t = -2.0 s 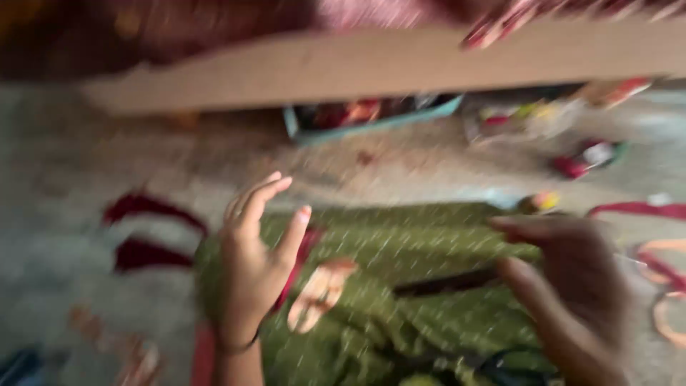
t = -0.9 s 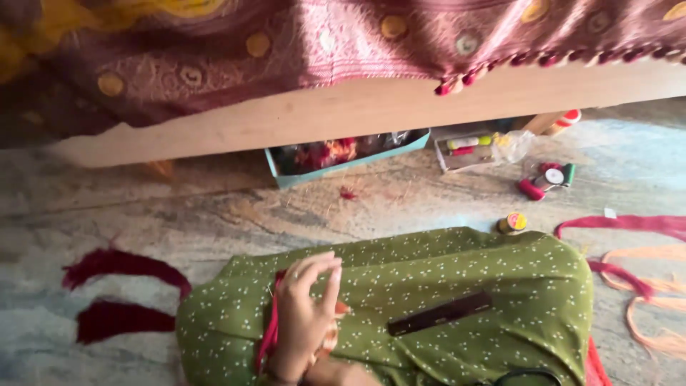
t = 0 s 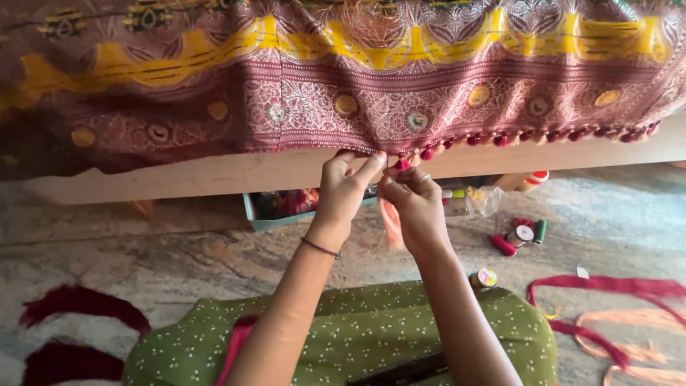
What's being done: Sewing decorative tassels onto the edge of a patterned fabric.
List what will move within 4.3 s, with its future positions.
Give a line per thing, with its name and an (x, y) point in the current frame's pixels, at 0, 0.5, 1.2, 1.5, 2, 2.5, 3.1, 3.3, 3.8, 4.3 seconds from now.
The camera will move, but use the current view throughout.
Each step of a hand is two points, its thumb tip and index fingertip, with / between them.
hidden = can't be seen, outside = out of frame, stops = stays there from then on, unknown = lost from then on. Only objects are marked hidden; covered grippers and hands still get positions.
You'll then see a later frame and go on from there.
peach thread bundle: (391, 222) (398, 211) (405, 212) (382, 179) (384, 209) (389, 204) (399, 204) (394, 203) (409, 145) hidden
left hand: (376, 155)/(379, 158) (381, 161)/(382, 167) (391, 158)/(395, 164) (391, 159)/(379, 147) (391, 152)/(409, 141) (389, 150)/(400, 156) (393, 154)/(407, 160) (387, 160)/(402, 163) (385, 169)/(407, 169) (405, 178)/(416, 163)
right hand: (387, 187)/(388, 178) (394, 178)/(395, 174) (420, 146)/(429, 128) (419, 151)/(418, 145) (415, 129)/(411, 128) (402, 127)/(405, 121) (413, 124)/(415, 119) (427, 108)/(433, 107) (483, 44)/(474, 49) unknown

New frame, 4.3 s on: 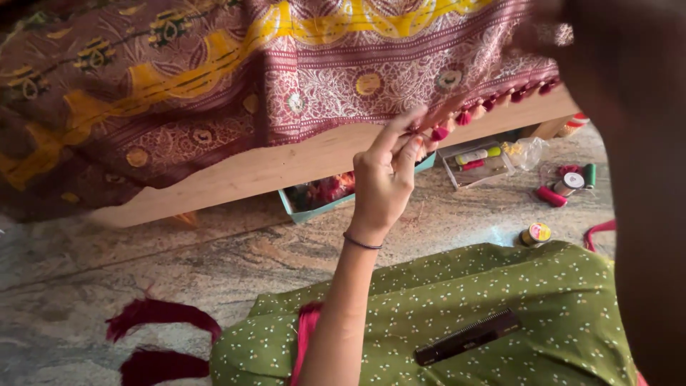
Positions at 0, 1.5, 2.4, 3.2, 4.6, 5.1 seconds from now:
dark brown comb: (467, 339) (467, 339) (455, 202) (468, 171) (400, 369) (400, 369)
left hand: (422, 137)/(431, 119) (406, 129)/(412, 149) (387, 127)/(397, 147) (387, 131)/(394, 138) (402, 144)/(410, 141) (389, 142)/(375, 127)

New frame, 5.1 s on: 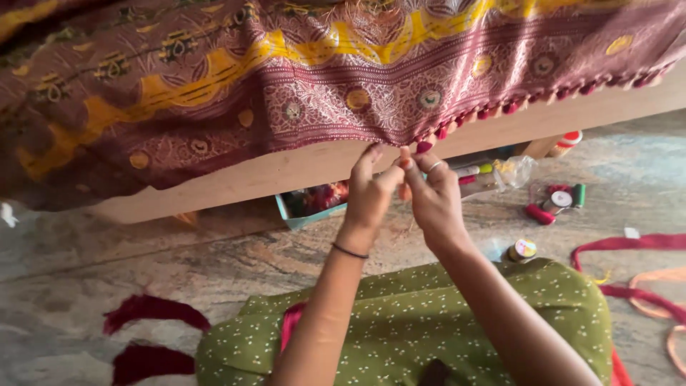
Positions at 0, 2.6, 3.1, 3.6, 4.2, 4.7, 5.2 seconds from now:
peach thread bundle: (405, 175) (371, 163) (374, 169) (384, 178) (383, 173) (381, 174) (379, 164)
left hand: (395, 163)/(384, 148) (368, 136)/(367, 170) (376, 131)/(381, 135) (384, 144)/(389, 151) (383, 143)/(387, 150) stops
right hand: (402, 164)/(394, 173) outside unknown

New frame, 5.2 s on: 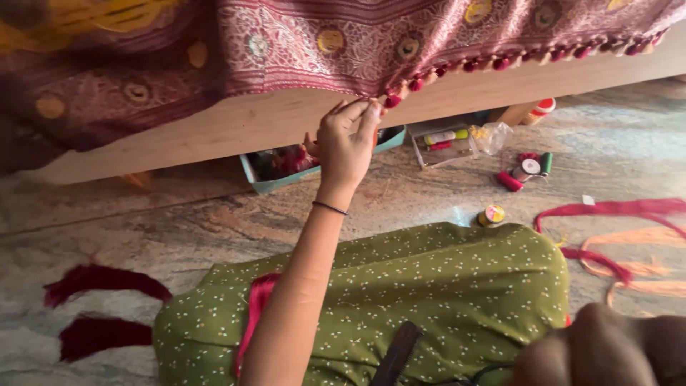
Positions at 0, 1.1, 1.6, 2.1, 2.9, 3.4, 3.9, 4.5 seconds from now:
peach thread bundle: (376, 129) (395, 123) (382, 138) (384, 125) (386, 128) (369, 149) (376, 148) (381, 122)
left hand: (377, 105)/(382, 110) (401, 121)/(406, 131) (390, 126)/(386, 122) (382, 126)/(390, 129) (384, 127)/(387, 131) (383, 132)/(381, 135) (382, 128)/(382, 124) (382, 124)/(379, 123)
right hand: (634, 324)/(604, 310) (411, 70)/(398, 77) (375, 121)/(379, 115) (414, 129)/(412, 118) (401, 122)/(392, 121) (414, 125)/(397, 120) (380, 132)/(368, 130) (408, 120)/(403, 111)

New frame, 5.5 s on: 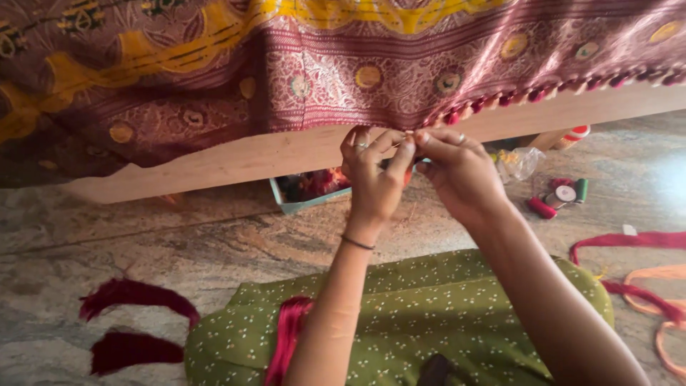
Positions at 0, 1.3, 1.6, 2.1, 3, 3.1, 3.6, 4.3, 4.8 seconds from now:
peach thread bundle: (408, 172) (407, 180) (410, 166) (410, 166) (406, 173) (410, 174) (411, 170) (408, 168) (429, 160)
left hand: (405, 144)/(398, 142) (405, 144)/(407, 143) (405, 141)/(400, 137) (407, 138)/(400, 138) (411, 135)/(409, 138) (419, 142)/(417, 137) (405, 132)/(401, 133) (406, 133)/(399, 134) (398, 122)/(395, 139)
right hand: (420, 142)/(410, 142) (415, 153)/(419, 150) (422, 141)/(430, 134) (419, 150)/(423, 127) (430, 139)/(429, 136) (434, 131)/(432, 128) (421, 136)/(418, 123) (427, 137)/(427, 132) (471, 118)/(469, 118)

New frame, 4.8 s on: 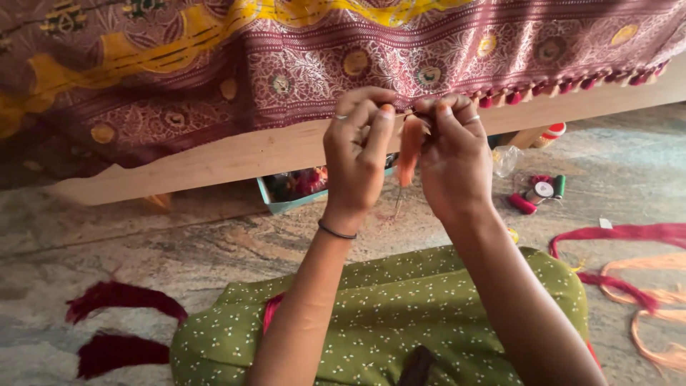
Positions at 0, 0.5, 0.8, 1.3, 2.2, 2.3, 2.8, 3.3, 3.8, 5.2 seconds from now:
peach thread bundle: (409, 148) (427, 160) (416, 158) (388, 123) (382, 129) (386, 149) (390, 138) (396, 163) (389, 136) (390, 148)
black-handled scissors: hidden outside outside outside outside (536, 360) (491, 247) (484, 233) (516, 219) (520, 155)
left hand: (377, 111)/(376, 128) (415, 110)/(421, 133) (413, 116)/(419, 141) (404, 129)/(387, 139) (382, 118)/(371, 131) (371, 121)/(370, 128) (367, 140)/(374, 141) (371, 146)/(377, 148) (376, 122)/(370, 114) (390, 149)/(402, 148)
right hand: (448, 105)/(446, 105) (452, 111)/(449, 114) (449, 123)/(446, 126) outside outside outside (491, 281)/(504, 300) (486, 262)/(494, 283) (510, 252)/(525, 270) (523, 202)/(546, 175)

